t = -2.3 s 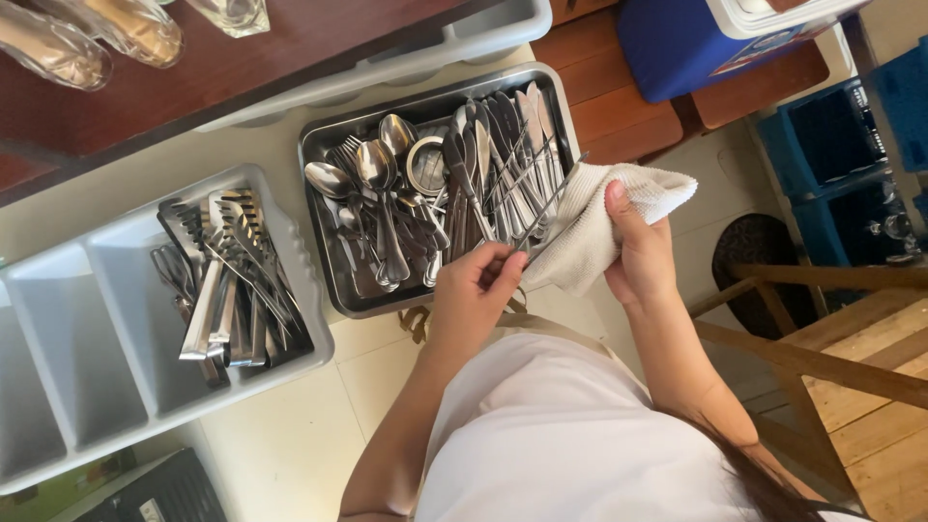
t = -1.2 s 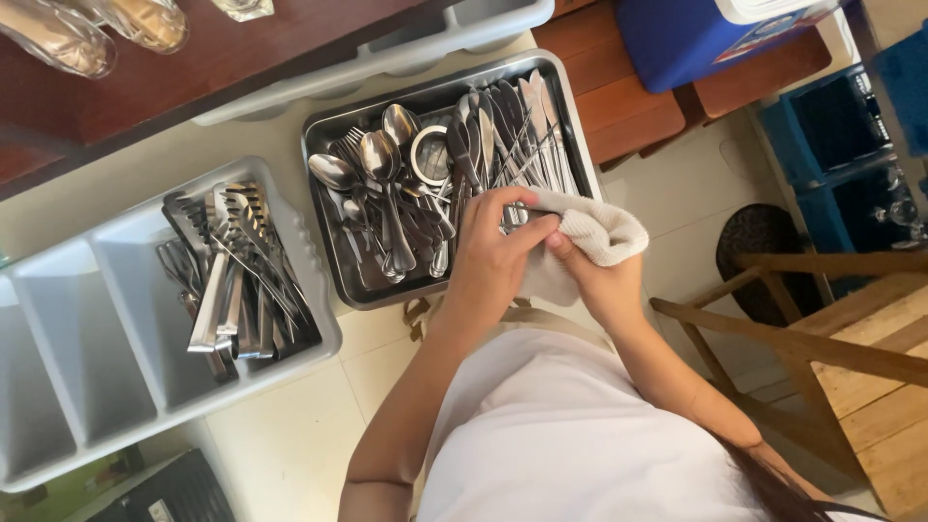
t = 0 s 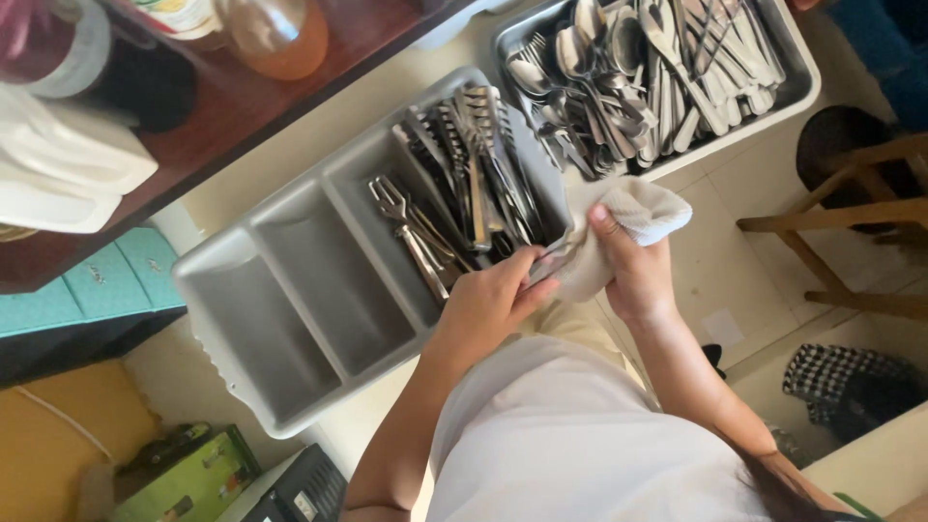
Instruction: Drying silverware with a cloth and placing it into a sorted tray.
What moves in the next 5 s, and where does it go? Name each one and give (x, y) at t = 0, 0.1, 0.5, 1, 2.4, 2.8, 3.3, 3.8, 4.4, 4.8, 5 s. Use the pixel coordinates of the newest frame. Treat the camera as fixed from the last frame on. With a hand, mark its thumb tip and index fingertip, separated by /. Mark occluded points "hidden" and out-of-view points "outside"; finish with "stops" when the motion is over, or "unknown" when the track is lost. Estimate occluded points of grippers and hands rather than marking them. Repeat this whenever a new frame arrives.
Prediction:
white cloth: (616, 232) (593, 242) (537, 264) (530, 259) (837, 106) (870, 62) (823, 49) (763, 86) (689, 100) (645, 155) (699, 136)
small metal tongs: (551, 261) (533, 281) (408, 234) (394, 216) stops
small metal tongs: (715, 36) (715, 36) (715, 36) (715, 36) (715, 36) (707, 41) (787, 20) (747, 54) (626, 116) (607, 185) (611, 178)
left hand: (553, 289)/(542, 257) (530, 306)/(522, 279) (440, 283)/(449, 267) (468, 288)/(477, 259) (728, 97)/(725, 78) (698, 90)/(694, 78) (773, 78)/(761, 85) (743, 107)/(719, 132) (626, 176)/(615, 197) (605, 223)/(594, 239) (598, 233)/(579, 259)
right hand: (600, 213)/(605, 195) (575, 228)/(577, 212) (519, 250)/(525, 230) (522, 243)/(522, 223) (903, 66)/(860, 67) (926, 28)/(864, 13) (858, 12)/(803, 22) (753, 50)/(737, 43) (734, 50)/(693, 58) (658, 121)/(644, 119) (734, 92)/(713, 86)

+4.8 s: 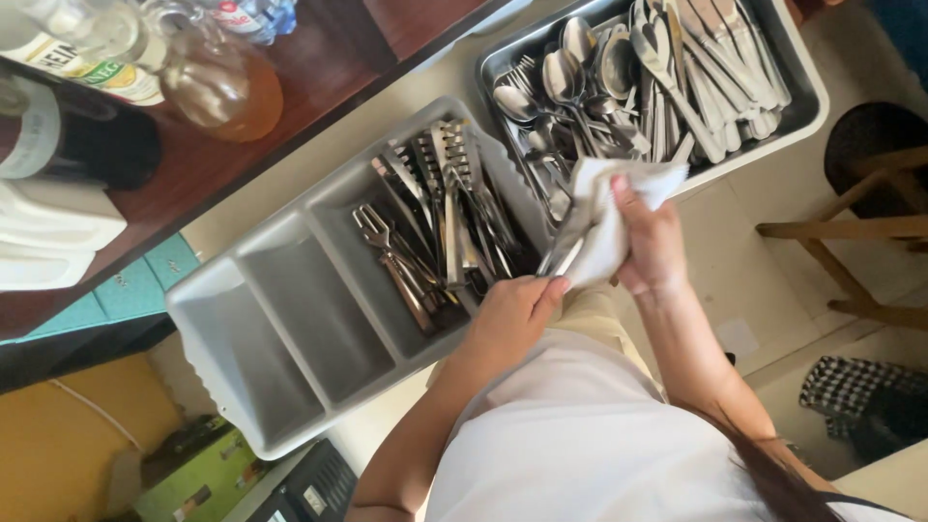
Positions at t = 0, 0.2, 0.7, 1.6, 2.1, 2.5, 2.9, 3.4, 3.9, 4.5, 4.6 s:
white cloth: (609, 210) (659, 197) (609, 238) (528, 251) (495, 275) (484, 279) (458, 286) (491, 310) (543, 308) (609, 300) (613, 295)
small metal tongs: (563, 249) (565, 244) (566, 254) (481, 289) (433, 320) (433, 330) (386, 378) (376, 282) (424, 244) stops
left hand: (564, 285)/(556, 295) (556, 294)/(541, 316) (569, 289)/(556, 305) (475, 337)/(481, 325) (445, 353)/(429, 348) (442, 370)/(430, 365) (385, 420)/(376, 423) (422, 339)/(401, 309) (497, 331)/(498, 307) (595, 306)/(583, 282) (598, 294)/(586, 274)
right hand: (620, 180)/(609, 174) (691, 159)/(673, 148) (623, 206)/(614, 194) (544, 194)/(519, 192) (516, 246)/(495, 233) (477, 251)/(471, 238) (460, 240)/(456, 230) (507, 277)/(506, 258) (581, 279)/(547, 268) (642, 265)/(607, 257) (646, 266)/(608, 254)

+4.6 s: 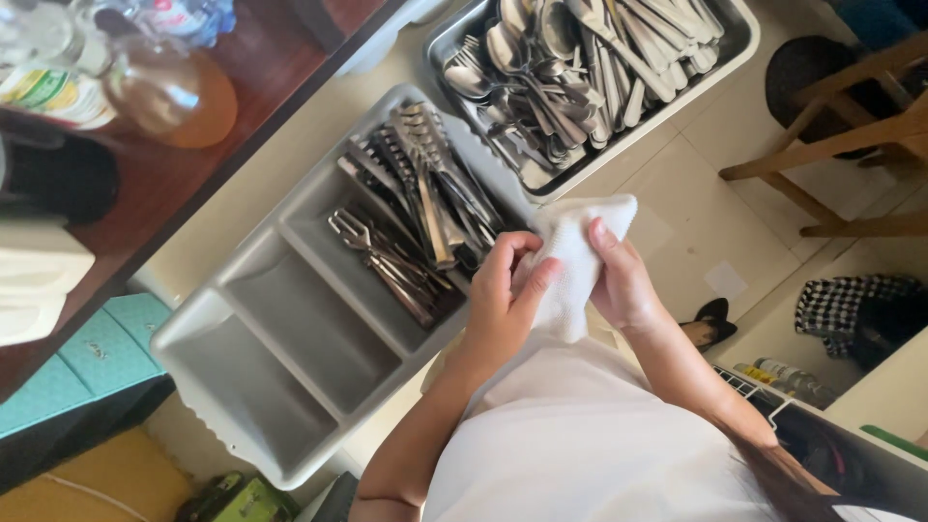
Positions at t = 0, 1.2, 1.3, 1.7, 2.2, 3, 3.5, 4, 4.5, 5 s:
white cloth: (574, 261) (667, 82) (647, 88) (612, 81) (611, 65) (617, 105) (617, 107) (635, 95) (683, 80) (674, 93)
large steel spoon: (523, 80) (506, 96) (512, 96) (561, 64) (604, 78) (601, 122) (599, 132) (609, 127) (618, 102) (622, 111)
left hand: (554, 263)/(540, 245) (526, 147)/(509, 149) (528, 150)/(508, 150) (564, 140)/(553, 133) (594, 161)/(592, 165) (589, 183)/(591, 191) (587, 190)/(590, 198) (594, 190)/(598, 199) (597, 174)/(609, 187) (596, 179)/(605, 195)
right hand: (603, 225)/(566, 220) (672, 71)/(647, 78) (652, 74)/(627, 82) (614, 71)/(595, 74) (608, 62)/(591, 54) (606, 121)/(616, 82) (618, 119)/(625, 79) (631, 107)/(643, 72) (674, 84)/(671, 67) (656, 87)/(659, 61)

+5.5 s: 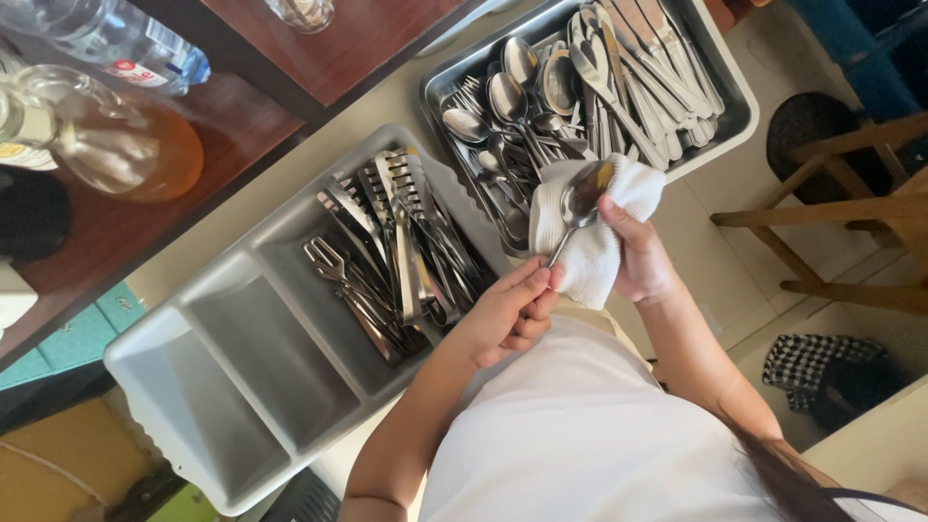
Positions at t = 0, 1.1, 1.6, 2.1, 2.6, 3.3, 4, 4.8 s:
white cloth: (594, 225) (613, 197) (624, 202) (580, 235) (562, 287) (552, 349) (353, 390) (533, 340)
large steel spoon: (570, 226) (573, 238) (584, 231) (532, 220) (509, 288) (478, 374) (319, 406) (484, 342)
left hand: (545, 271)/(551, 284) (549, 273)/(557, 288) (572, 274)/(574, 286) (529, 271)/(542, 286) (516, 346)/(528, 335) (523, 429)/(513, 400) (353, 457)/(349, 435) (497, 404)/(493, 383)
right hand: (608, 199)/(587, 190) (596, 184)/(580, 175) (614, 183)/(605, 176) (544, 229)/(547, 218) (543, 281)/(540, 259) (536, 346)/(526, 309) (339, 399)/(342, 367) (498, 342)/(511, 305)

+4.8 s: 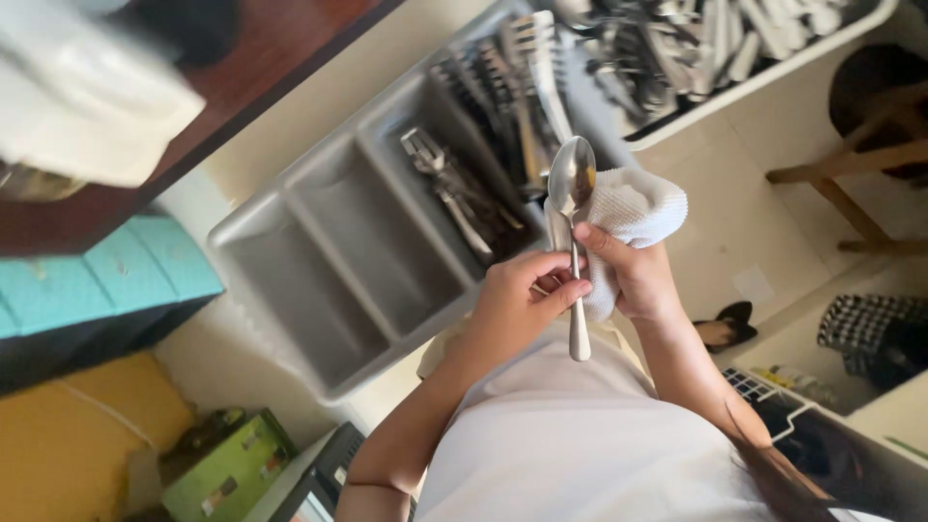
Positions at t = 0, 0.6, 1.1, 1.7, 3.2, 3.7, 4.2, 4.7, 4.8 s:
white cloth: (626, 220) (782, 161) (854, 31) (664, 64) (587, 56) stops
large steel spoon: (573, 225) (755, 167) (801, 55) (619, 42) hidden hidden hidden hidden hidden
left hand: (589, 287)/(581, 269) (752, 220)/(740, 229) (766, 150)/(757, 158) (680, 107)/(666, 117) (586, 193)/(576, 195) (409, 223)/(415, 214) (333, 273)/(331, 272) (237, 318)/(235, 315) (225, 325)/(220, 322)
right hand: (583, 229)/(593, 194) (753, 148)/(759, 130) (825, 8)/outside (656, 72)/(661, 62) (617, 40)/outside (548, 125)/(556, 77) (476, 183)/(469, 128) (383, 260)/(380, 206) (376, 261)/(378, 209)

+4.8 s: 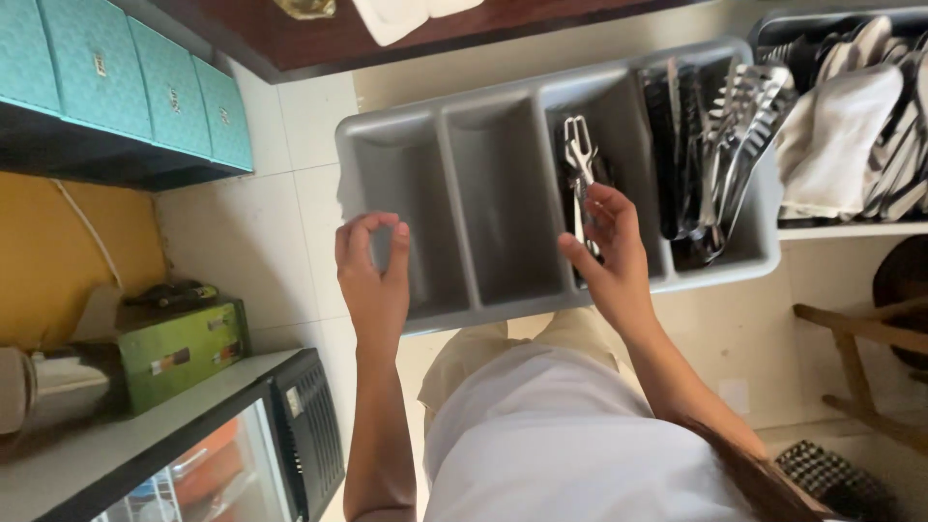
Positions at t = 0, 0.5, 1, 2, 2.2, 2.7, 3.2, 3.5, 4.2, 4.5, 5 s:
gray four-compartment cutlery tray: (555, 188) (555, 188) (555, 188) (555, 188) (583, 190) (611, 197) (709, 205) (822, 231) outside outside outside
left hand: (401, 228)/(392, 223) (434, 246)/(411, 221) (427, 240)/(376, 205) (489, 300)/(493, 292) (518, 294)/(533, 293) (531, 281)/(531, 282) (587, 300)/(587, 303) (654, 315)/(654, 317) (881, 314)/(880, 317) (924, 291)/(922, 295) outside
right hand: (564, 242)/(594, 193) (552, 235)/(585, 198) (536, 290)/(518, 276) (610, 267)/(612, 270) (638, 261)/(626, 267) (633, 275)/(630, 282) (717, 313)/(713, 313) (808, 348)/(802, 344) outside outside outside

